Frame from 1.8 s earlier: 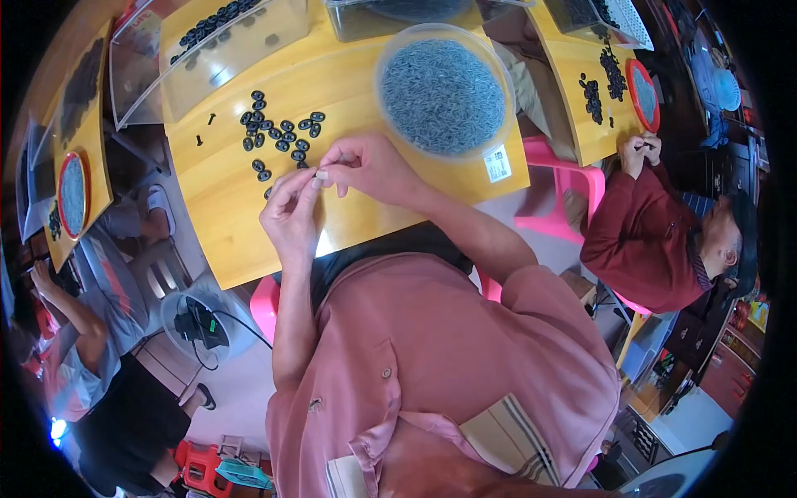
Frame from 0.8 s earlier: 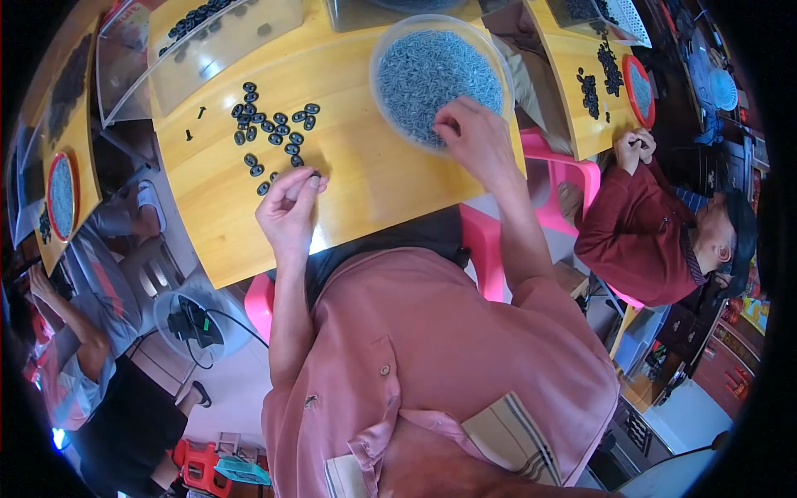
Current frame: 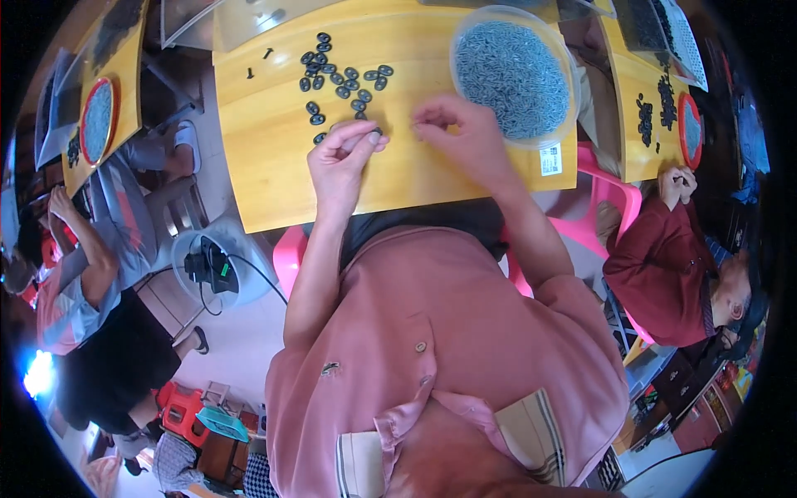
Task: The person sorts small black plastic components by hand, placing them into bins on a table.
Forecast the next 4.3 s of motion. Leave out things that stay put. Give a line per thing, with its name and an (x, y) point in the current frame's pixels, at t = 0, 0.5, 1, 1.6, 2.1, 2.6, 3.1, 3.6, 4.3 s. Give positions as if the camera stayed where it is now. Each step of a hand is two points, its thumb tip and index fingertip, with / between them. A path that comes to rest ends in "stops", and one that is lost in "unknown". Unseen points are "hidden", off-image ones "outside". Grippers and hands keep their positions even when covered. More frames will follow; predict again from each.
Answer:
small black plastic component: (376, 132) (380, 134) (380, 133) (380, 134) (381, 135) (345, 128) (353, 127) (361, 127) (362, 129)
black oval plastic shell: (365, 95) (365, 95) (365, 95) (365, 95) (365, 95) (361, 97) (382, 105) (378, 115) (381, 126)
tiny metal spring: (412, 126) (386, 130) (384, 132) (385, 133) (383, 133) hidden hidden hidden hidden
left hand: (372, 138)/(372, 126) (376, 138)/(375, 126) (379, 139)/(376, 128) (378, 140)/(376, 128) (381, 141)/(377, 129) (347, 134)/(339, 124) (353, 132)/(347, 120) (359, 132)/(355, 121) (359, 134)/(356, 122)
right hand: (423, 124)/(423, 115) (394, 131)/(390, 121) (394, 130)/(391, 127) (395, 130)/(396, 125) (392, 132)/(393, 126) (375, 96)/(375, 91) (391, 108)/(383, 99) (390, 118)/(377, 105) (386, 126)/(376, 112)

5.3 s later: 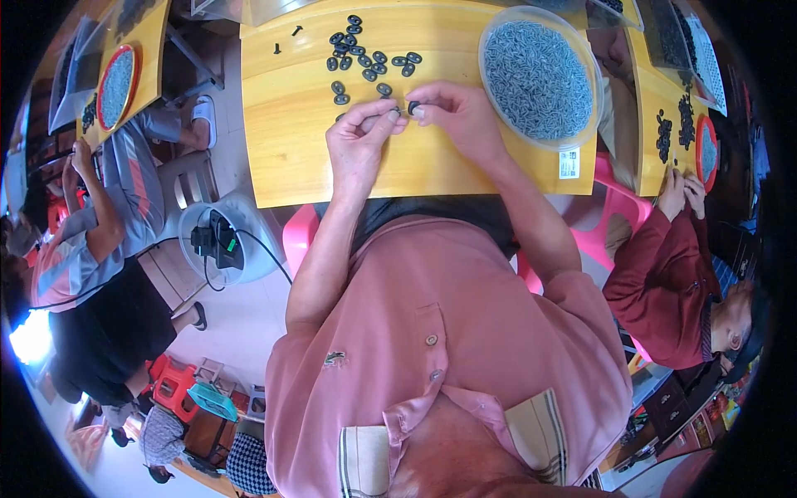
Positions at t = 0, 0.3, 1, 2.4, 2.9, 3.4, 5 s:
small black plastic component: (396, 111) (397, 111) (398, 112) (408, 119) (413, 129) (410, 127) hidden
black oval plastic shell: (413, 108) (412, 109) (405, 109) (411, 119) (416, 129) (414, 127) hidden
right hand: (421, 112)/(410, 97) (419, 109)/(409, 97) (414, 114)/(407, 104) (417, 112)/(409, 95) (420, 123)/(418, 113) (419, 120)/(420, 112) (360, 44)/(351, 42)

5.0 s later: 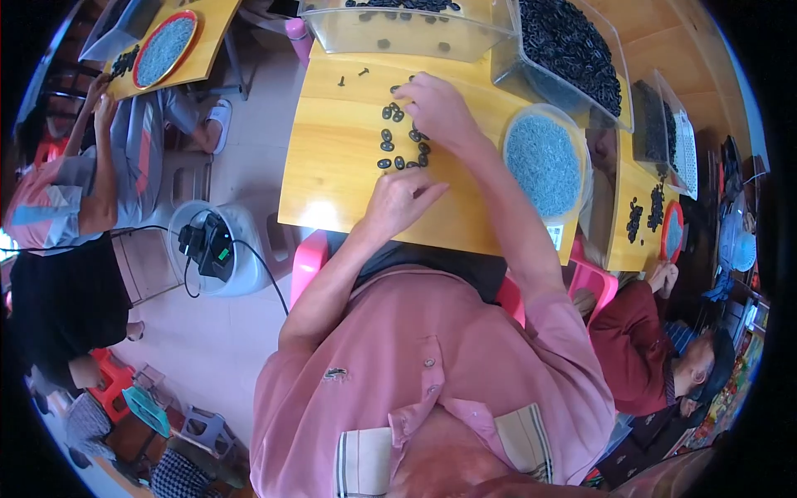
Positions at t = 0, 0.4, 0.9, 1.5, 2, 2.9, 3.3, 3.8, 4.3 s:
small black plastic component: hidden hidden (415, 153) (419, 162) (419, 164) (442, 179) (437, 174) stops
left hand: (442, 187)/(429, 191) (442, 186)/(429, 189) (413, 160)/(413, 148) (415, 167)/(417, 157) (416, 170)/(416, 157) (438, 183)/(443, 173) (434, 176)/(438, 166) stops
right hand: (413, 103)/(406, 99) (409, 111)/(408, 105) (425, 155)/(423, 149) (430, 162)/(429, 154) (456, 199)/(454, 186) (574, 191)/(577, 182) (563, 184)/(565, 177) stops

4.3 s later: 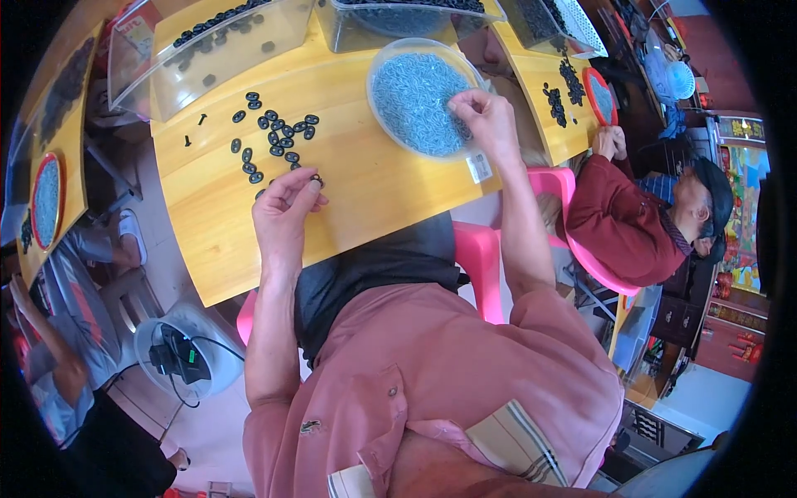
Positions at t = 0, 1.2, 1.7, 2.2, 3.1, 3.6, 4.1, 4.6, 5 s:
small black plastic component: (316, 179) (317, 183) (317, 183) (317, 182) (315, 176) (313, 177) (315, 181) (299, 173) (299, 173)
tiny metal spring: hidden (454, 104) (451, 119) (456, 119) (339, 162) (317, 174) (317, 179) hidden hidden
right hand: (455, 107)/(456, 103) (459, 105)/(460, 106) (456, 122)/(456, 114) (460, 119)/(461, 112) (348, 162)/(344, 156) (326, 173)/(322, 168) (323, 180)/(321, 174) (320, 133)/(325, 121) (320, 140)/(321, 127)

